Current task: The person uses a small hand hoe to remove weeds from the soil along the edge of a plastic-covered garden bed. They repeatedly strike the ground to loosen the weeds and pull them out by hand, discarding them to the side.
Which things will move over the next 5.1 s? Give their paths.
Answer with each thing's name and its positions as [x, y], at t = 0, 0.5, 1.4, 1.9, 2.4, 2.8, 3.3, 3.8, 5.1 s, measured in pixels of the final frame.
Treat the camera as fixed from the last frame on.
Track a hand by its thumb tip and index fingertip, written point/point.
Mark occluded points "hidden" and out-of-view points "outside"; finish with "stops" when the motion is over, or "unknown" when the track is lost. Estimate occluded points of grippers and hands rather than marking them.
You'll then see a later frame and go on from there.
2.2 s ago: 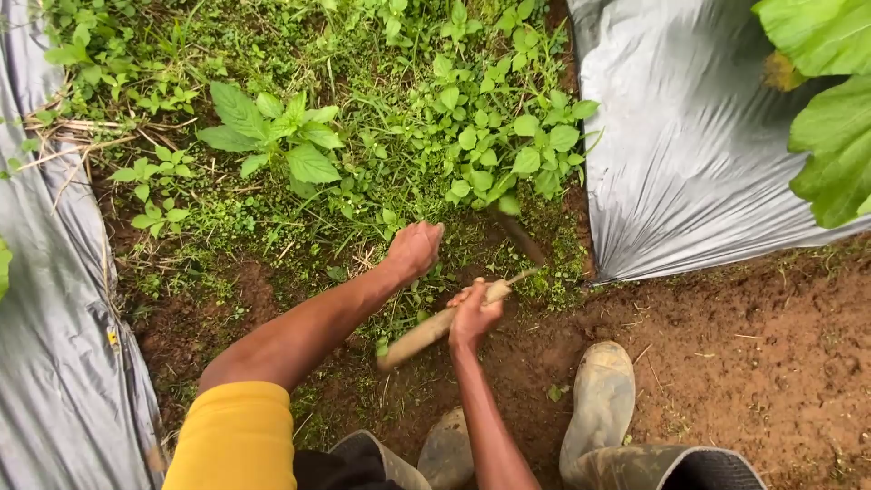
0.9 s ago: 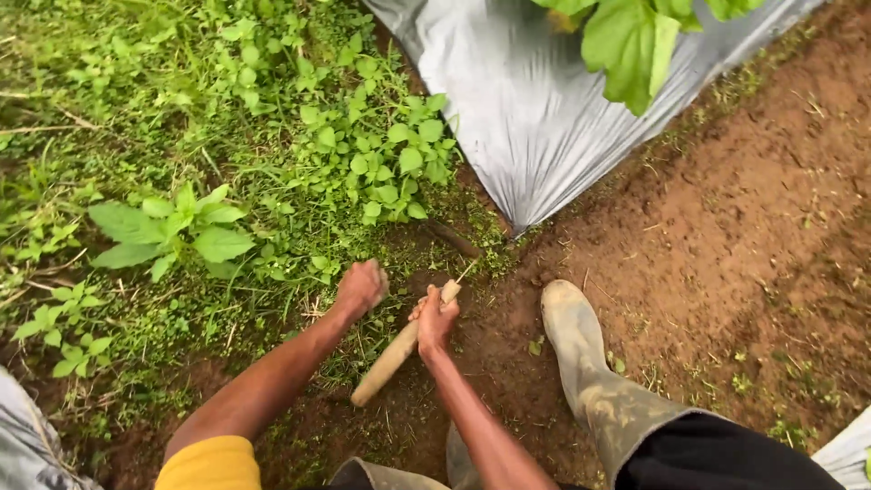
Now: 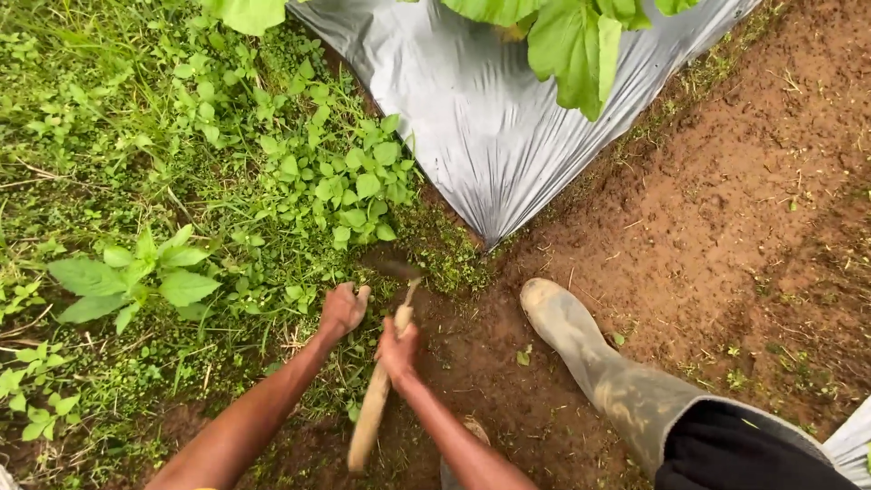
small hand hoe with wooden handle: [403, 318] [407, 317] [398, 314] [417, 319] [420, 344] [434, 312] [434, 310] [437, 318] [408, 304]
left hand: [372, 286]/[361, 287] [360, 294]/[347, 287] [357, 349]/[343, 360] [344, 349]/[326, 345] [378, 313]/[362, 270] [367, 303]/[370, 311] [369, 314]/[374, 315] [372, 336]/[375, 335] [367, 297]/[365, 295]
right hand: [387, 320]/[390, 325] [390, 320]/[390, 325] [380, 317]/[384, 322] [396, 322]/[398, 325] [403, 345]/[407, 350] [417, 311]/[418, 310] [417, 311]/[419, 313] [423, 321]/[424, 321] [396, 308]/[399, 313]

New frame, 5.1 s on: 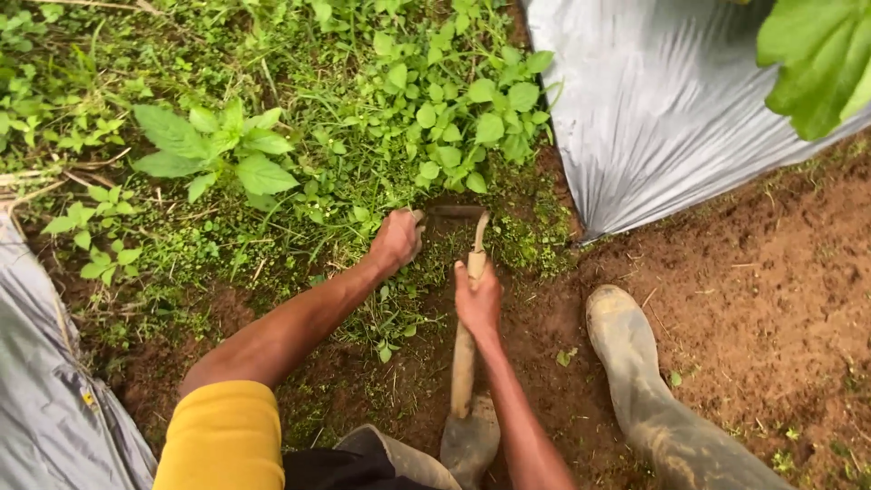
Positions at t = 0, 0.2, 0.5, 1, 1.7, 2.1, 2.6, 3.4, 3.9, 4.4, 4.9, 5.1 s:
small hand hoe with wooden handle: [476, 265] [487, 256] [484, 262] [473, 258] [467, 297] [471, 300] [525, 316] [541, 310] [536, 307] [490, 290] [452, 301] [477, 294]
left hand: [430, 240]/[427, 236] [429, 232]/[427, 229] [407, 246]/[408, 241] [397, 262]/[401, 257] [399, 278]/[395, 249] [440, 268]/[434, 251] [439, 265]/[441, 252] [472, 236]/[476, 219] [468, 249]/[461, 255] [411, 280]/[398, 292] [412, 292]/[378, 249] [397, 305]/[377, 275]
right hand: [463, 266]/[463, 271] [470, 252]/[468, 257] [467, 260]/[466, 267] [454, 254]/[453, 260] [452, 303]/[453, 311] [457, 307]/[457, 317] [508, 316]/[504, 326] [522, 298]/[517, 314] [518, 298]/[512, 315] [473, 280]/[470, 291] [435, 296]/[431, 302] [471, 281]/[464, 287]

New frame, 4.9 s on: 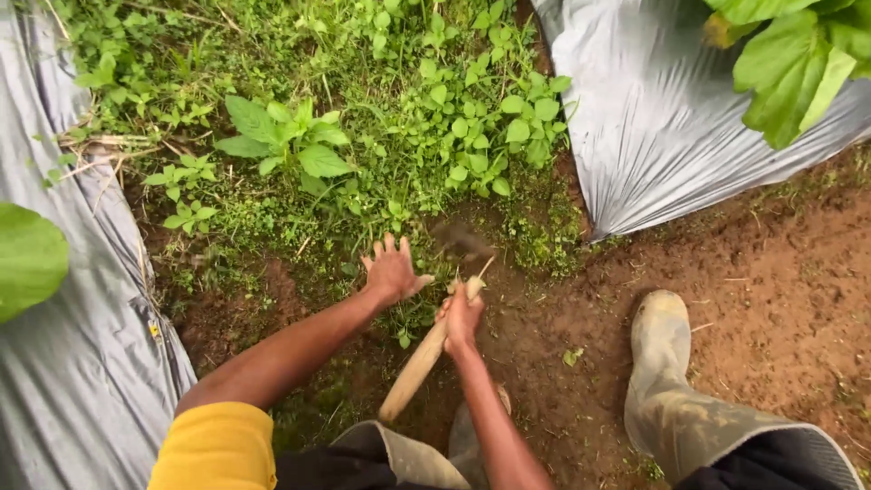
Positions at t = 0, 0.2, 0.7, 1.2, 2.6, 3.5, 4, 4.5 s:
small hand hoe with wooden handle: [471, 289] [493, 283] [483, 289] [485, 258] [480, 285] [536, 303] [517, 303] [596, 291]
left hand: [434, 281]/[404, 242] [417, 296]/[399, 268] [431, 265]/[408, 251] [440, 228]/[415, 187] [460, 253]/[460, 258] [464, 241]/[454, 244] [509, 263]/[505, 264] [499, 218]/[500, 222]
right hand: [455, 282]/[451, 289] [489, 271]/[482, 277] [480, 277]/[472, 282] [468, 259]/[467, 266] [467, 297]/[471, 300] [513, 298]/[517, 301] [497, 303]/[499, 309] [569, 285]/[574, 296]

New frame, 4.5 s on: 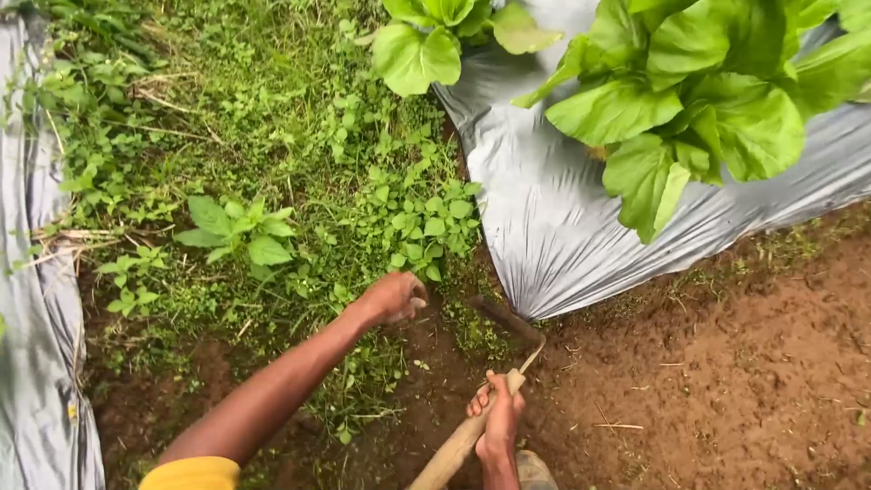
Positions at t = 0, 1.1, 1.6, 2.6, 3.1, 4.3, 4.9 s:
small hand hoe with wooden handle: [510, 382] [519, 340] [524, 325] [439, 339] [446, 294] [457, 298] [455, 281]
left hand: [422, 309]/[424, 313] [511, 286]/[479, 252] [485, 274]/[483, 274] [445, 221]/[450, 215] [448, 227]/[439, 215] [454, 238]/[448, 239] [446, 226]/[435, 221]
right hand: [486, 376]/[490, 388] [495, 331]/[493, 338] [500, 325]/[504, 335] [422, 339]/[428, 346] [431, 293]/[441, 293] [440, 290]/[444, 296] [434, 281]/[440, 287]

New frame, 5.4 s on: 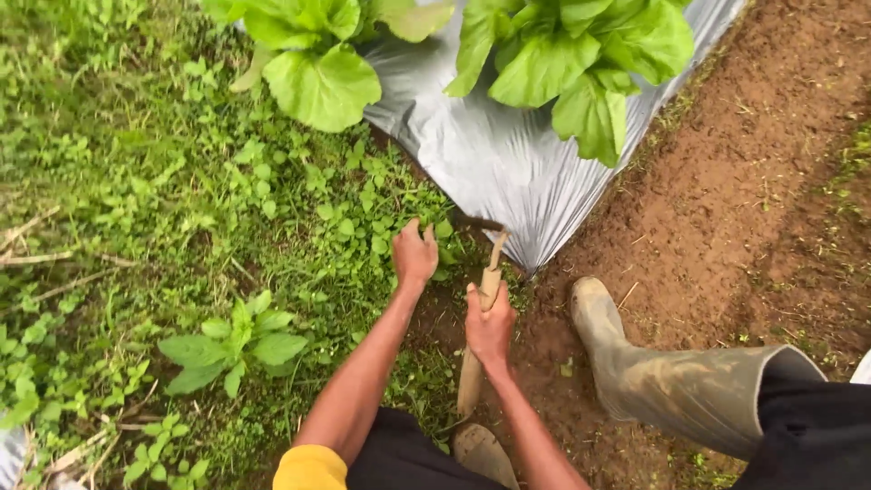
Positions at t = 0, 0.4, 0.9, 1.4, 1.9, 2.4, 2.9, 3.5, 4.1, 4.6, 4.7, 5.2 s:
small hand hoe with wooden handle: [490, 284] [483, 273] [498, 280] [502, 271] [477, 266] [480, 299] [481, 284] [495, 281] [490, 301] [488, 300] [485, 300] [499, 301]
left hand: [433, 231]/[424, 226] [435, 234]/[429, 231] [434, 231]/[425, 228] [439, 234]/[430, 230] [434, 234]/[427, 234] [430, 239]/[422, 235] [445, 235]/[439, 240] [439, 244]/[439, 249] [457, 238]/[441, 246] [440, 247]/[449, 255] [439, 247]/[445, 254] [446, 238]/[437, 244]
right hand: [473, 288]/[476, 289] [466, 278]/[471, 283] [479, 278]/[482, 279] [481, 275]/[486, 265] [463, 274]/[467, 265] [467, 303]/[468, 305] [467, 296]/[473, 303] [478, 282]/[478, 286] [476, 305]/[478, 306] [474, 303]/[475, 303] [472, 305]/[472, 303] [479, 296]/[479, 298]

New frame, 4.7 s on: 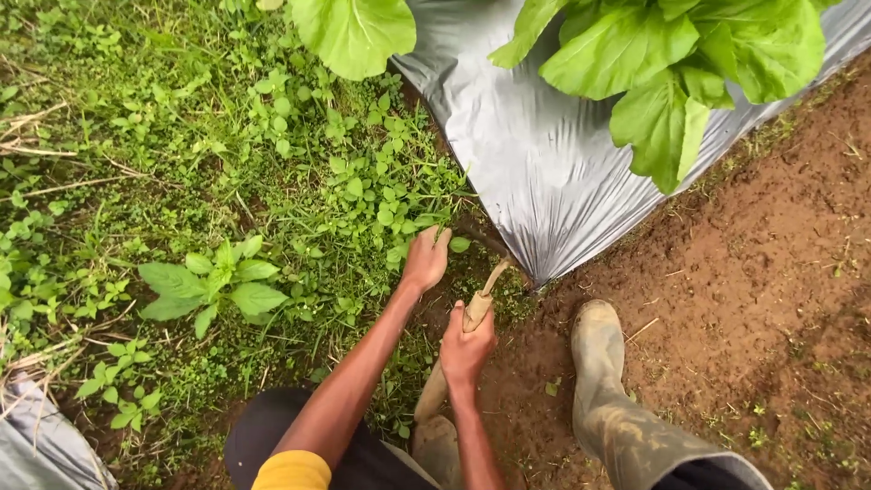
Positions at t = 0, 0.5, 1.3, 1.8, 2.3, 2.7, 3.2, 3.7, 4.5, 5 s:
small hand hoe with wooden handle: [478, 308] [492, 313] [483, 304] [478, 311] [490, 309] [488, 301] [477, 313] [499, 314] [494, 305] [489, 304]
left hand: [447, 236]/[453, 243] [453, 231]/[445, 232] [454, 237]/[448, 239] [447, 253]/[450, 264] [464, 237]/[465, 244] [456, 239]/[457, 243] [456, 251]/[453, 254] [461, 231]/[464, 245] [442, 227]/[438, 226] [452, 226]/[449, 223]
right hand: [462, 309]/[463, 308] [473, 302]/[471, 305] [466, 303]/[466, 304] [462, 304]/[461, 309] [473, 302]/[471, 314] [472, 301]/[471, 306] [463, 310]/[462, 318] [485, 304]/[482, 312] [479, 298]/[476, 305] [475, 297]/[473, 305]

